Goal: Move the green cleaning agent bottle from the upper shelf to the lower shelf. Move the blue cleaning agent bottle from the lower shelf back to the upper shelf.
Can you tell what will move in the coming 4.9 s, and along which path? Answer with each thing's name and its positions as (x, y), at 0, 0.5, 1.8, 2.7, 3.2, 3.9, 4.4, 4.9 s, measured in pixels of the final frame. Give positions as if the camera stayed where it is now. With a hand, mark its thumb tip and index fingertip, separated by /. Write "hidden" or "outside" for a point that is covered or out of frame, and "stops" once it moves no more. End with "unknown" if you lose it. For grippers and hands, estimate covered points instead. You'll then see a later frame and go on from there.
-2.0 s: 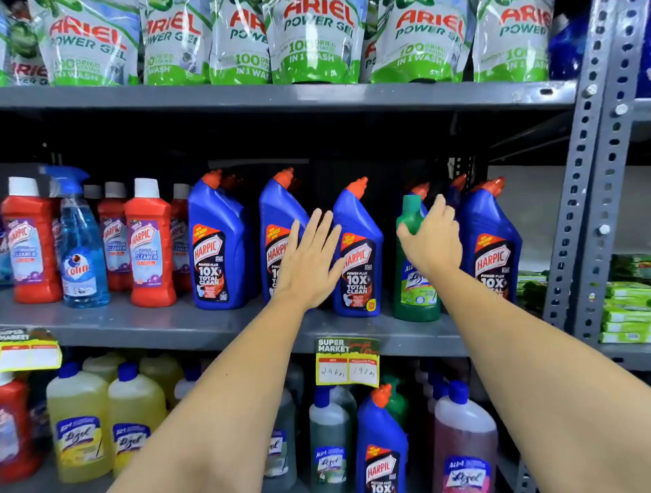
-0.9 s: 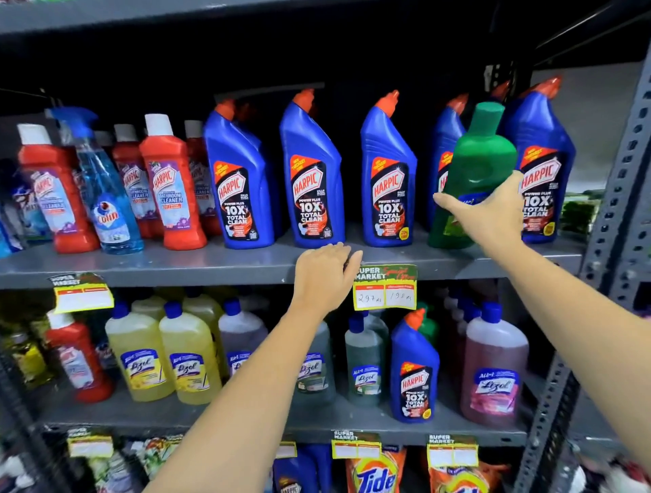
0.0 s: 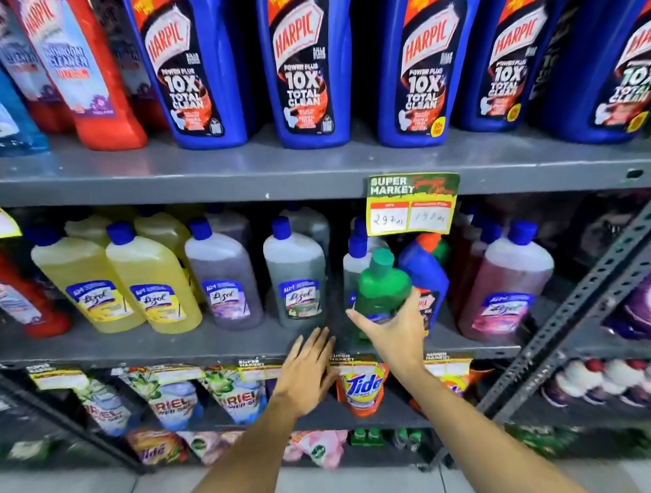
green Lizol bottle: (379, 295) (361, 302) (365, 309) stops
blue Harpic toilet cleaner bottle: (427, 280) (427, 280) (443, 309) (565, 18) (551, 19) (527, 26) (529, 25) (520, 70)
left hand: (338, 364)/(331, 333) (338, 366)/(331, 333) (337, 344)/(326, 311) (375, 180)/(354, 163) (374, 179)/(353, 164) (374, 180)/(353, 165) (375, 180)/(354, 163) (370, 186)/(355, 151)
right hand: (347, 311)/(389, 284) (334, 318)/(379, 295) (407, 339)/(470, 290) (505, 64)/outside (469, 115)/(605, 35) (465, 112)/(561, 44) (466, 112)/(563, 43) (533, 71)/(619, 43)

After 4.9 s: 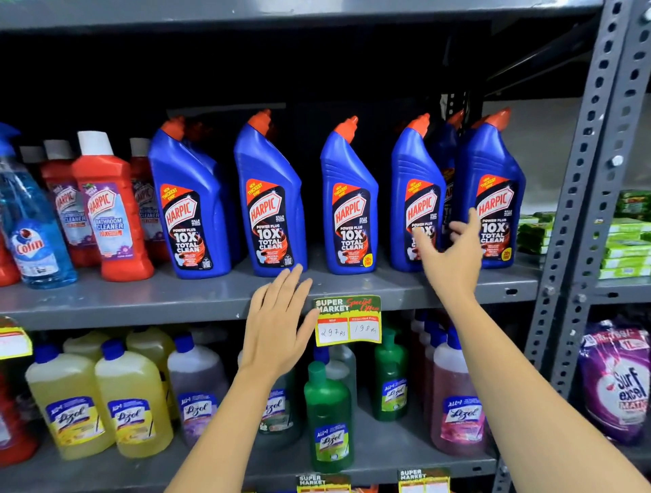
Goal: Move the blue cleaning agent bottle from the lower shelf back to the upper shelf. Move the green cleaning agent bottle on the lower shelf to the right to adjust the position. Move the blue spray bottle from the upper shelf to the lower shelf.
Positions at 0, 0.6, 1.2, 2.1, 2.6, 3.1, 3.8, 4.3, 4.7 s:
green Lizol bottle: (329, 419) (329, 419) (327, 408) (388, 398) (393, 394) (394, 394) (393, 394) (393, 394) hidden
left hand: (315, 307)/(306, 280) (299, 466)/(291, 444) outside/(295, 459) outside/(295, 458) outside/(295, 459) outside/(295, 459) (280, 451)/(270, 409) (43, 359)/(25, 313) outside
right hand: (417, 229)/(469, 211) (335, 404)/(368, 376) (305, 434)/(346, 404) (363, 421)/(404, 396) (369, 418)/(404, 387) (370, 418)/(405, 386) (333, 423)/(353, 390) (115, 303)/(126, 264) outside/(6, 236)

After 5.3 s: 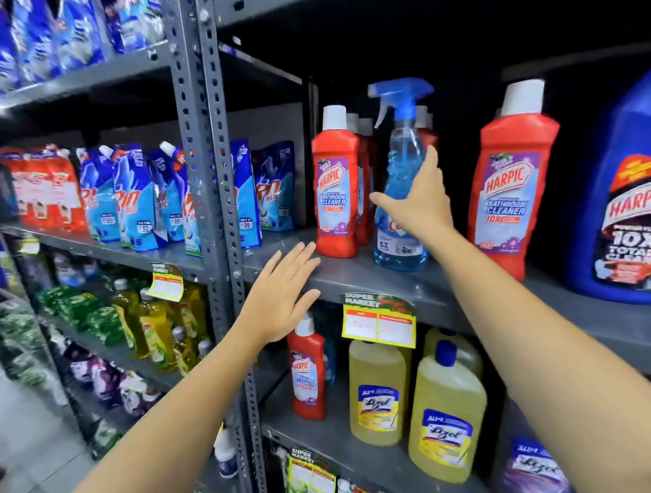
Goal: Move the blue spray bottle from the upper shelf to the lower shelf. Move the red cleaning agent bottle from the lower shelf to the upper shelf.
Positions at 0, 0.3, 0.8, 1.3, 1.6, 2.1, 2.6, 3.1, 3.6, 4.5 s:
blue Colin spray bottle: (403, 183) (395, 182) (404, 175) (326, 278) (321, 385) (352, 392) (353, 391) (329, 390) stops
red Harpic bathroom cleaner bottle: (307, 369) (307, 369) (307, 369) (307, 369) (307, 369) (307, 369) (307, 369) (307, 369) (301, 363) (399, 184)
left hand: (317, 287)/(317, 259) (310, 285)/(311, 270) (309, 286)/(310, 271) (305, 331)/(309, 298) (297, 446)/(307, 412) (297, 469)/(304, 430) (296, 470)/(303, 431) (296, 470)/(303, 429) (296, 473)/(302, 429) (318, 306)/(324, 269)
right hand: (371, 195)/(428, 149) (376, 201)/(423, 160) (380, 193)/(436, 157) (296, 328)/(348, 268) (313, 410)/(336, 370) (343, 409)/(380, 382) (339, 410)/(385, 385) (290, 372)/(321, 340) (294, 375)/(311, 360) (393, 201)/(407, 180)

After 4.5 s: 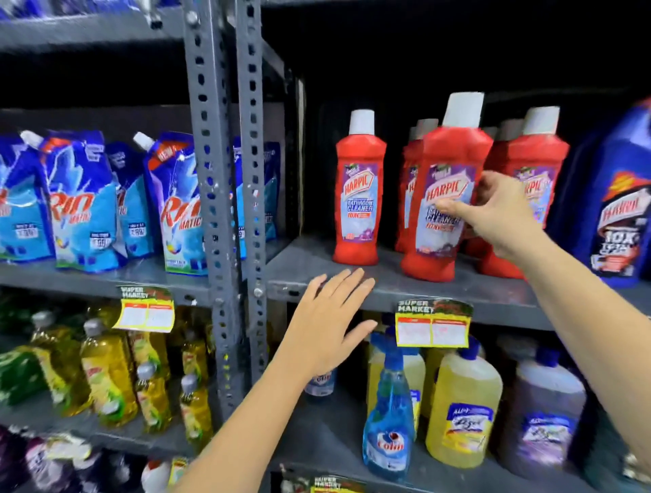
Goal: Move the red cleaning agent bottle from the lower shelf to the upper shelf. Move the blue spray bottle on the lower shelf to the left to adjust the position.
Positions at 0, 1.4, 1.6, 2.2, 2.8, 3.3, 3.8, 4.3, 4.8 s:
blue Colin spray bottle: (390, 412) (390, 412) (390, 412) (390, 412) (390, 412) (390, 405) (358, 394) (320, 372) (317, 372)
red Harpic bathroom cleaner bottle: (446, 191) (429, 192) (430, 192) (429, 191) (429, 224) stops
left hand: (371, 318)/(367, 278) (380, 320)/(371, 280) (379, 320)/(370, 280) (378, 319)/(371, 278) (342, 412)/(338, 368) (331, 491)/(321, 446) (331, 492)/(320, 448) outside/(318, 451) outside/(317, 452)
right hand: (437, 208)/(448, 187) (419, 255)/(429, 228) (420, 255)/(428, 228) (417, 255)/(430, 229) (447, 375)/(445, 369) (386, 435)/(401, 412) (356, 428)/(370, 409) (321, 398)/(333, 384) (316, 400)/(328, 385)

